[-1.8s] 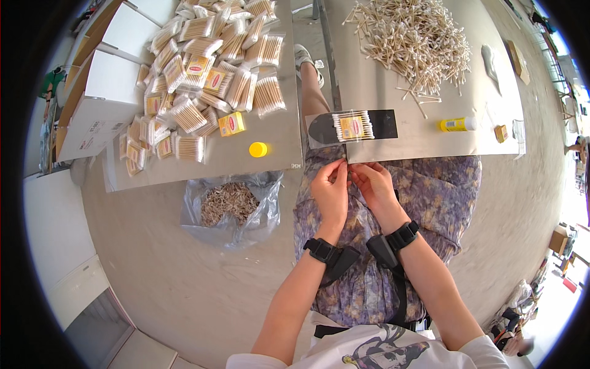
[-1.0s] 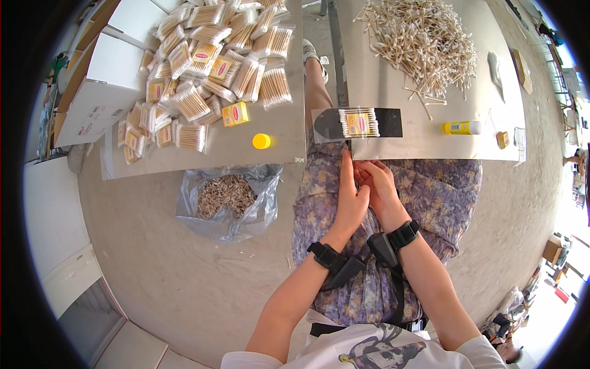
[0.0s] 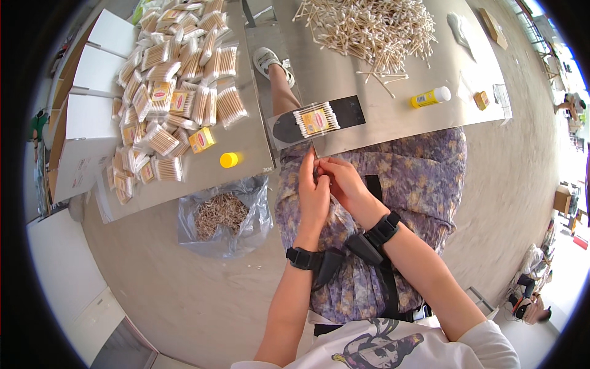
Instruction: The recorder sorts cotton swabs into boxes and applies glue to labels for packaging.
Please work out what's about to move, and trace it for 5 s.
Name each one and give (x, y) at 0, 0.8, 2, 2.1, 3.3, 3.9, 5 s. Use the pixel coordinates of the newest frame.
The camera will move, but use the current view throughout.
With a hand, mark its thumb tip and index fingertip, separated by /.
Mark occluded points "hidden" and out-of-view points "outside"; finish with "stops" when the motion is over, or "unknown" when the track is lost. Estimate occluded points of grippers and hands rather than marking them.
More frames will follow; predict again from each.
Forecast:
yellow glue stick: (430, 97) (430, 97) (430, 97) (430, 97) (427, 100) (422, 101) (388, 207)
yellow glue cap: (229, 160) (229, 160) (229, 160) (229, 160) (229, 160) (229, 160) (336, 178)
left hand: (323, 176)/(314, 147) (326, 173)/(314, 141) (321, 162)/(313, 145) (321, 162)/(313, 144) (316, 163)/(300, 148) (312, 172)/(297, 156) (316, 170)/(336, 170)
right hand: (324, 160)/(316, 163) (332, 156)/(325, 159) (332, 161)/(324, 155) (333, 162)/(324, 155) (413, 110)/(426, 93) (410, 106)/(415, 95) (384, 229)/(376, 192)

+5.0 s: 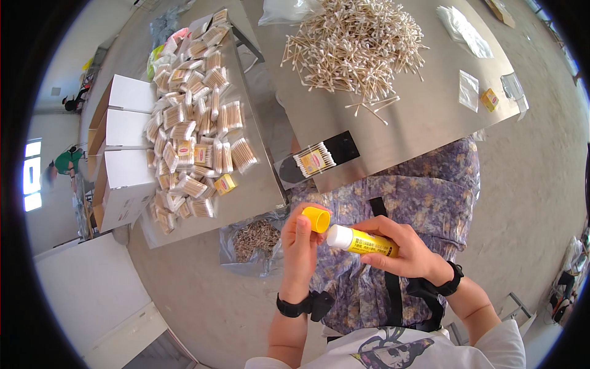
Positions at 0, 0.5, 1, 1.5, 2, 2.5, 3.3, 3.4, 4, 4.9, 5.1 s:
yellow glue stick: (361, 242) (372, 242) (372, 255) (364, 277) (296, 215) (167, 233) (152, 232) stops
yellow glue cap: (315, 220) (334, 230) (339, 241) hidden hidden hidden (142, 236) stops
left hand: (297, 216)/(322, 209) (323, 227)/(337, 222) (335, 233)/(342, 229) (334, 250)/(343, 260) (272, 225)/(289, 227) (176, 237)/(184, 232) (145, 231)/(144, 237) (144, 230)/(144, 236) (146, 233)/(144, 237) (154, 232)/(155, 230) (183, 223)/(178, 214)
right hand: (362, 260)/(357, 227) (369, 257)/(368, 228) (365, 269)/(371, 238) (357, 290)/(357, 263) (373, 234)/(372, 207) (396, 219)/(397, 201) (407, 230)/(409, 211) (407, 230)/(410, 211) (412, 227)/(414, 208) (408, 214)/(409, 197) (409, 213)/(410, 196)

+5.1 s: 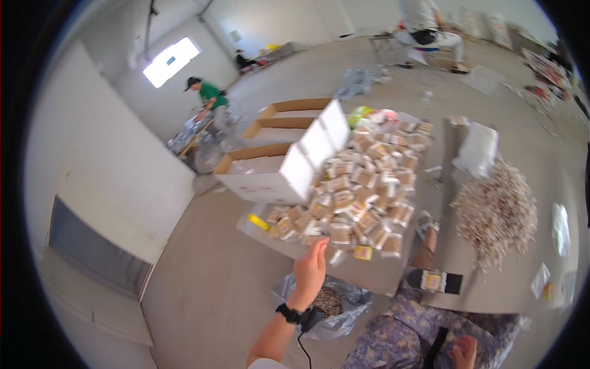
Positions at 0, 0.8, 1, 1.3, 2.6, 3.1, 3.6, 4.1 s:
small clear plastic bag: (540, 280) (540, 280) (539, 274) (523, 282) (466, 335) (443, 327) (442, 340) (432, 340)
left hand: (323, 250)/(325, 241) (447, 317)/(447, 315) (447, 327)/(448, 321) (446, 329)/(446, 300) (447, 338)/(447, 339) (441, 332)/(436, 335) (445, 341)/(438, 338) (427, 349)/(426, 341)
right hand: (455, 347)/(463, 336) (516, 303)/(526, 295) (518, 292)/(529, 282) (509, 300)/(516, 293) (496, 364)/(506, 354) (440, 344)/(448, 330) (445, 342)/(445, 340) (443, 338)/(447, 334)

